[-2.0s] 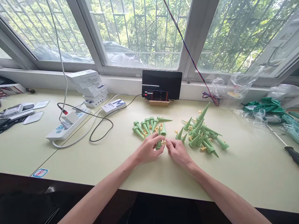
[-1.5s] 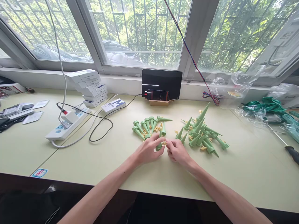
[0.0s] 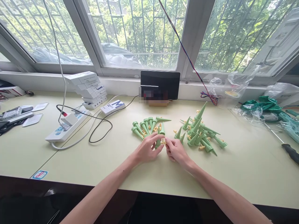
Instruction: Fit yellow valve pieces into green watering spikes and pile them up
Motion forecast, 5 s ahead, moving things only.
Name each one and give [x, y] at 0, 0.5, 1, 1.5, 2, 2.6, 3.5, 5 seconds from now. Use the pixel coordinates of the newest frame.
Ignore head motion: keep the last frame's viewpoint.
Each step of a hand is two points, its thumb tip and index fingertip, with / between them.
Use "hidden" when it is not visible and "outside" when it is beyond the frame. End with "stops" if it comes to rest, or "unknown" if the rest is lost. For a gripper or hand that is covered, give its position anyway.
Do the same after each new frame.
green watering spike: [158, 142] [158, 139] [158, 140] [157, 140] [157, 140] [158, 141] [160, 143] [172, 135]
left hand: [163, 145]/[166, 139] [163, 142]/[165, 134] [163, 143]/[164, 136] [163, 144]/[164, 137] [163, 143]/[163, 139] [163, 144]/[163, 139] [163, 147]/[164, 129] [175, 133]/[171, 135]
right hand: [165, 136]/[170, 148] [164, 139]/[165, 146] [165, 139]/[167, 149] [165, 139]/[167, 149] [164, 139]/[167, 149] [165, 139]/[168, 149] [165, 139]/[165, 134] [155, 163]/[154, 167]

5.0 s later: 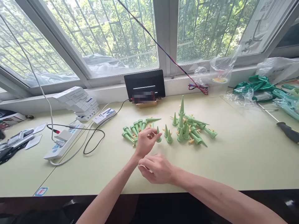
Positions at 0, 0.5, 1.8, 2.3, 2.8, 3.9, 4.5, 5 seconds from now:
green watering spike: hidden [138, 147] [138, 147] [137, 150] [137, 150] [139, 146] [145, 147] [148, 148]
left hand: [161, 133]/[159, 135] [166, 136]/[162, 137] [137, 130]/[136, 132] [139, 137]/[140, 134] [141, 139]/[139, 140] [140, 137]/[140, 138] [141, 139]/[140, 147] [134, 145]/[133, 147]
right hand: [142, 166]/[142, 171] [141, 165]/[141, 168] [143, 160]/[141, 163] [150, 149]/[148, 145] [150, 150]/[148, 148] [150, 151]/[147, 141] [148, 148]/[144, 144] [152, 143]/[153, 150]

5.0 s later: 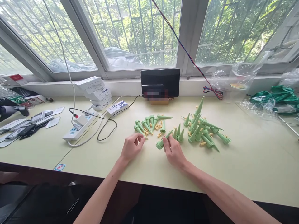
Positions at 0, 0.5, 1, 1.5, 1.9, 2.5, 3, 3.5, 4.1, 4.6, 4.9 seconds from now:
green watering spike: [163, 142] [162, 143] [160, 143] [160, 143] [160, 143] [160, 142] [159, 143] [157, 145] [155, 146] [153, 141] [152, 139]
yellow valve piece: [146, 138] [146, 139] [146, 140] [150, 142] [151, 142] [151, 138] [161, 141] stops
left hand: [145, 138]/[144, 140] [146, 140]/[147, 138] [147, 142]/[148, 138] [150, 143]/[152, 142] [149, 141]/[151, 142] [150, 139]/[151, 139] [159, 141]/[160, 143] [158, 142]/[160, 143] [158, 142]/[160, 143] [155, 137]/[155, 135] [152, 134]/[150, 129]
right hand: [164, 138]/[164, 145] [163, 139]/[164, 146] [161, 140]/[159, 141] [160, 141]/[157, 139] [160, 141]/[158, 140] [160, 140]/[158, 137] [159, 142]/[161, 138] [158, 144]/[158, 138] [161, 141]/[160, 143] [164, 138]/[164, 140] [162, 140]/[161, 139]

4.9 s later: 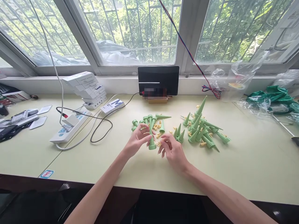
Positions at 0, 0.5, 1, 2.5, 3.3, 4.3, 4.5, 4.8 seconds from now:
left hand: [152, 135]/[149, 129] [153, 135]/[152, 129] [156, 137]/[157, 137] [156, 134]/[156, 137] [156, 136]/[155, 138] [156, 137]/[156, 139] [157, 137]/[156, 139] [158, 137]/[158, 135]
right hand: [162, 141]/[160, 140] [159, 144]/[157, 142] [163, 140]/[162, 139] [162, 141]/[159, 143] [163, 140]/[159, 143] [161, 141]/[160, 145] stops

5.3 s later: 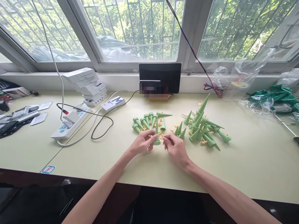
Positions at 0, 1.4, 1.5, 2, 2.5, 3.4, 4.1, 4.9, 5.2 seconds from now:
right hand: [164, 137]/[163, 142] [163, 137]/[163, 146] [162, 138]/[163, 145] [162, 140]/[161, 143] [163, 140]/[162, 144] [163, 140]/[165, 148] [162, 139]/[166, 148] [163, 140]/[168, 150] [162, 139]/[165, 149]

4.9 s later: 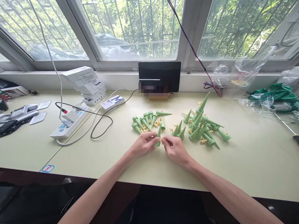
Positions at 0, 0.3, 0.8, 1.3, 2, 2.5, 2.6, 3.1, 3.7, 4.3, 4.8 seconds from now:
green watering spike: [158, 137] [159, 137] [158, 138] [158, 138] [158, 138] [158, 138] [158, 138] [157, 138] [148, 140] [149, 145] [150, 146]
yellow valve piece: [162, 141] [161, 141] [162, 140] [161, 140] [161, 141] [161, 141] [161, 141] [159, 139] [155, 142] [153, 148] [155, 148]
left hand: [160, 138]/[156, 144] [160, 139]/[152, 144] [160, 139]/[156, 144] [160, 139]/[158, 144] [161, 139]/[159, 145] [160, 139]/[159, 144] [161, 139]/[160, 144] [159, 139]/[158, 143] [152, 136]/[148, 128] [151, 142]/[152, 137] [152, 136]/[152, 137]
right hand: [162, 139]/[167, 149] [162, 138]/[165, 148] [162, 140]/[168, 149] [162, 140]/[167, 149] [163, 140]/[168, 149] [162, 140]/[168, 149] [162, 140]/[168, 149] [160, 139]/[163, 147] [162, 137]/[160, 142] [162, 139]/[158, 140] [160, 139]/[158, 139]

